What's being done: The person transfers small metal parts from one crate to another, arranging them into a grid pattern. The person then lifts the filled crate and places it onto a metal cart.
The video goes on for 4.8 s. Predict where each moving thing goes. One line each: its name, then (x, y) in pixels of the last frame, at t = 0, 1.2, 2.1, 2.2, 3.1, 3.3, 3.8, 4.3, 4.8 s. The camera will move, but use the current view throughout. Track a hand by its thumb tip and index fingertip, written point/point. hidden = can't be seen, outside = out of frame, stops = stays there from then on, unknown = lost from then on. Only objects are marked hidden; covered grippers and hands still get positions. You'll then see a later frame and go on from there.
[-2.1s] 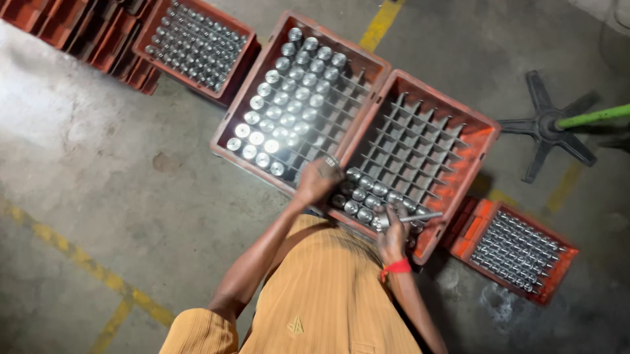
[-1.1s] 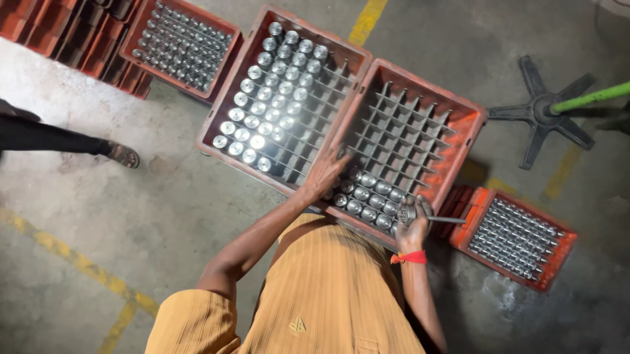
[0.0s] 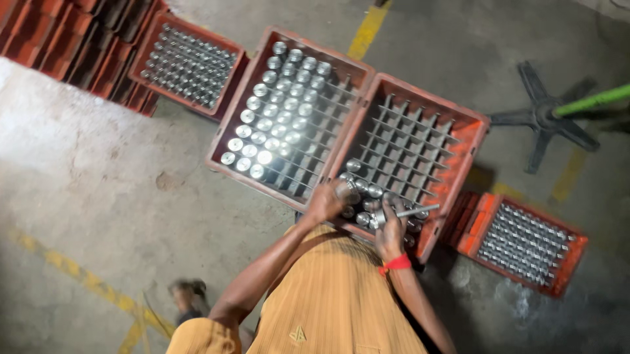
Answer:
metal gauge tool with rod handle: (399, 214) (420, 237) (406, 207) (405, 211) (426, 239) (422, 238) (412, 233) (413, 234) (408, 218)
shiny cylindrical metal part: (346, 190) (369, 172) stops
shiny cylindrical metal part: (285, 149) (289, 155) (368, 215) (371, 220) (382, 178) stops
shiny cylindrical metal part: (291, 138) (291, 138) (291, 138) (291, 138) (291, 138) (291, 138) (291, 135) (295, 152) (376, 225)
left hand: (350, 194)/(351, 190) (297, 157)/(302, 141) (367, 225)/(369, 204) (371, 235)/(374, 215) (333, 165)/(337, 153) (301, 142)/(293, 120) (303, 146)/(293, 126) (305, 148)/(305, 140) (377, 240)/(378, 223)
right hand: (385, 201)/(385, 197) (412, 219)/(416, 217) (393, 194)/(396, 189) (392, 199)/(393, 194) (420, 221)/(424, 218) (415, 221)/(418, 218) (402, 218)/(404, 215) (400, 221)/(402, 217) (393, 204)/(394, 201)

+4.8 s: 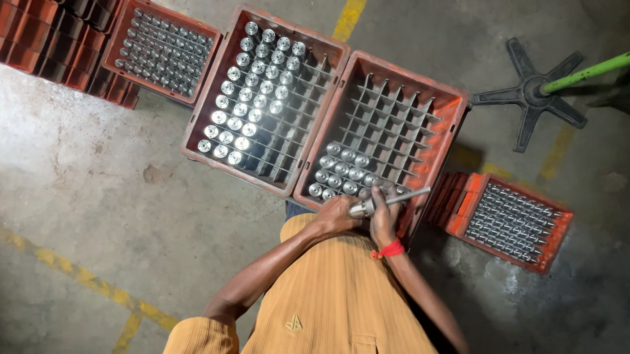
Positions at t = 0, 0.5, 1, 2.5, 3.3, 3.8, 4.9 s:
metal gauge tool with rod handle: (391, 201) (445, 210) (413, 226) (418, 212) (442, 223) (410, 222) (397, 200)
shiny cylindrical metal part: (358, 209) (375, 169) stops
shiny cylindrical metal part: (276, 106) (276, 106) (275, 108) (384, 218) (387, 174) (393, 174) (393, 174)
shiny cylindrical metal part: (282, 92) (282, 92) (282, 92) (282, 92) (282, 92) (280, 92) (367, 213)
left hand: (360, 224)/(362, 207) (357, 186)/(376, 159) (292, 119)/(286, 105) (379, 234)/(381, 220) (375, 182)/(383, 171) (295, 100)/(284, 85) (369, 232)/(369, 213)
right hand: (375, 187)/(376, 184) (438, 193)/(440, 189) (406, 209)/(410, 205) (402, 199)/(404, 194) (441, 205)/(443, 201) (403, 205)/(405, 201) (379, 192)/(380, 186)

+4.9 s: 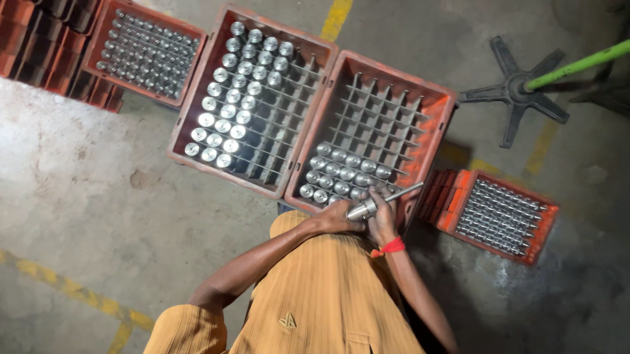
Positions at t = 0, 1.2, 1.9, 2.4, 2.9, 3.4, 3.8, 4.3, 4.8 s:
metal gauge tool with rod handle: (389, 198) (398, 224) (380, 186) (410, 202) (406, 225) (398, 237) (386, 207) (371, 194) (428, 208)
shiny cylindrical metal part: (359, 211) (399, 177) stops
shiny cylindrical metal part: (275, 79) (273, 79) (341, 196) (342, 181) (329, 133) stops
shiny cylindrical metal part: (281, 64) (281, 64) (281, 64) (281, 64) (281, 64) (284, 62) (318, 142) (342, 206) (342, 149)
left hand: (362, 230)/(362, 211) (291, 86)/(278, 68) (340, 210)/(342, 196) (347, 194)/(342, 168) (311, 115)/(316, 107) (292, 75)/(283, 53) (336, 158)/(336, 152) (345, 221)/(345, 204) (336, 171)/(339, 142)
right hand: (371, 189)/(372, 184) (393, 208)/(396, 204) (367, 174)/(370, 168) (403, 186)/(407, 179) (403, 206)/(404, 203) (395, 222)/(397, 218) (373, 193)/(374, 189) (354, 184)/(355, 180) (425, 192)/(426, 188)

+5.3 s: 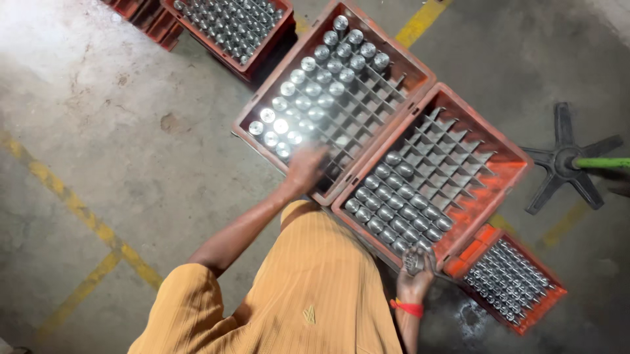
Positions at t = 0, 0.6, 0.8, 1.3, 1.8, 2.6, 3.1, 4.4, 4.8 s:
metal gauge tool with rod handle: (427, 269) (412, 249) (406, 233) (413, 234) (452, 260) (413, 287) (412, 249) (428, 262) (415, 243)
shiny cylindrical metal part: (295, 138) (285, 124) (334, 158) (382, 236) (410, 176) (418, 178) stops
shiny cylindrical metal part: (381, 60) (381, 60) (381, 60) (381, 60) (381, 60) (385, 61) (379, 172) (429, 187) (429, 187)
left hand: (323, 164)/(329, 146) (297, 141)/(293, 122) (349, 172)/(339, 167) (381, 250)/(387, 221) (391, 185)/(415, 170) (393, 71)/(387, 51) (389, 185)/(383, 173) (367, 185)/(381, 174) (288, 146)/(287, 143)
right hand: (428, 252)/(430, 249) (405, 232)/(406, 230) (397, 219)/(399, 213) (397, 217)/(400, 212) (451, 243)/(454, 240) (417, 271)/(421, 267) (407, 235)/(410, 229) (426, 244)/(429, 241) (410, 228)/(412, 224)

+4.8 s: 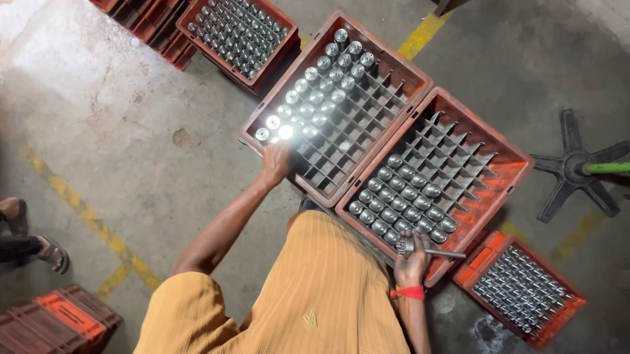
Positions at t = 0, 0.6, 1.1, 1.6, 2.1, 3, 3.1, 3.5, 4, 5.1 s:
metal gauge tool with rod handle: (421, 250) (412, 237) (429, 251) (458, 273) (432, 266) (418, 230) (423, 230) (437, 246) (463, 273) (414, 237)
shiny cylindrical metal part: (285, 149) (357, 174) (400, 251) (442, 206) (447, 199) stops
shiny cylindrical metal part: (275, 141) (275, 141) (275, 141) (275, 141) (273, 142) (375, 213) (387, 227) (407, 247) (461, 209) (461, 209)
shiny cylindrical metal part: (273, 122) (273, 122) (273, 122) (273, 122) (273, 122) (273, 122) (273, 122) (273, 122) (273, 122) (322, 156)
left hand: (293, 155)/(292, 152) (360, 184)/(360, 180) (387, 265)/(389, 255) (417, 207)/(447, 196) (276, 143)/(277, 128) (373, 214)/(370, 207) (380, 232)/(383, 215) (401, 261)/(405, 237) (427, 217)/(451, 200) (339, 153)/(332, 153)
right hand: (416, 234)/(418, 231) (402, 222)/(405, 216) (412, 235)/(414, 229) (458, 255)/(461, 252) (430, 249)/(434, 246) (409, 213)/(411, 209) (415, 214)/(418, 209) (424, 231)/(427, 228) (465, 256)/(470, 253) (405, 222)/(408, 217)

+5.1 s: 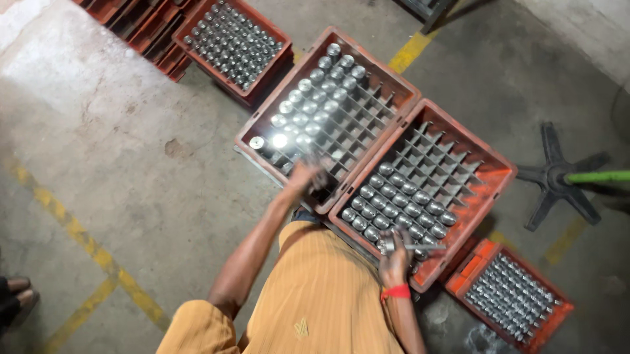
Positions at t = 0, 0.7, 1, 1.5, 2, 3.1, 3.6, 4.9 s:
metal gauge tool with rod handle: (404, 247) (420, 249) (445, 262) (421, 270) (415, 266) (424, 260) (455, 284) (404, 237)
shiny cylindrical metal part: (313, 167) (385, 246) (393, 160) stops
shiny cylindrical metal part: (257, 143) (257, 143) (257, 143) (257, 143) (248, 134) (389, 256) (401, 167) (408, 166)
shiny cylindrical metal part: (280, 141) (280, 141) (280, 141) (280, 141) (280, 141) (280, 141) hidden (352, 186)
left hand: (329, 164)/(323, 164) (383, 262)/(385, 240) (381, 167)/(397, 149) (283, 146)/(286, 138) (255, 147)/(244, 126) (382, 271)/(386, 256) (387, 176)/(406, 154) (359, 198)/(361, 185)
right hand: (394, 232)/(397, 227) (411, 234)/(415, 230) (444, 244)/(448, 242) (417, 250)/(422, 247) (409, 250)/(410, 246) (410, 244)/(415, 240) (460, 265)/(462, 263) (405, 223)/(397, 221)

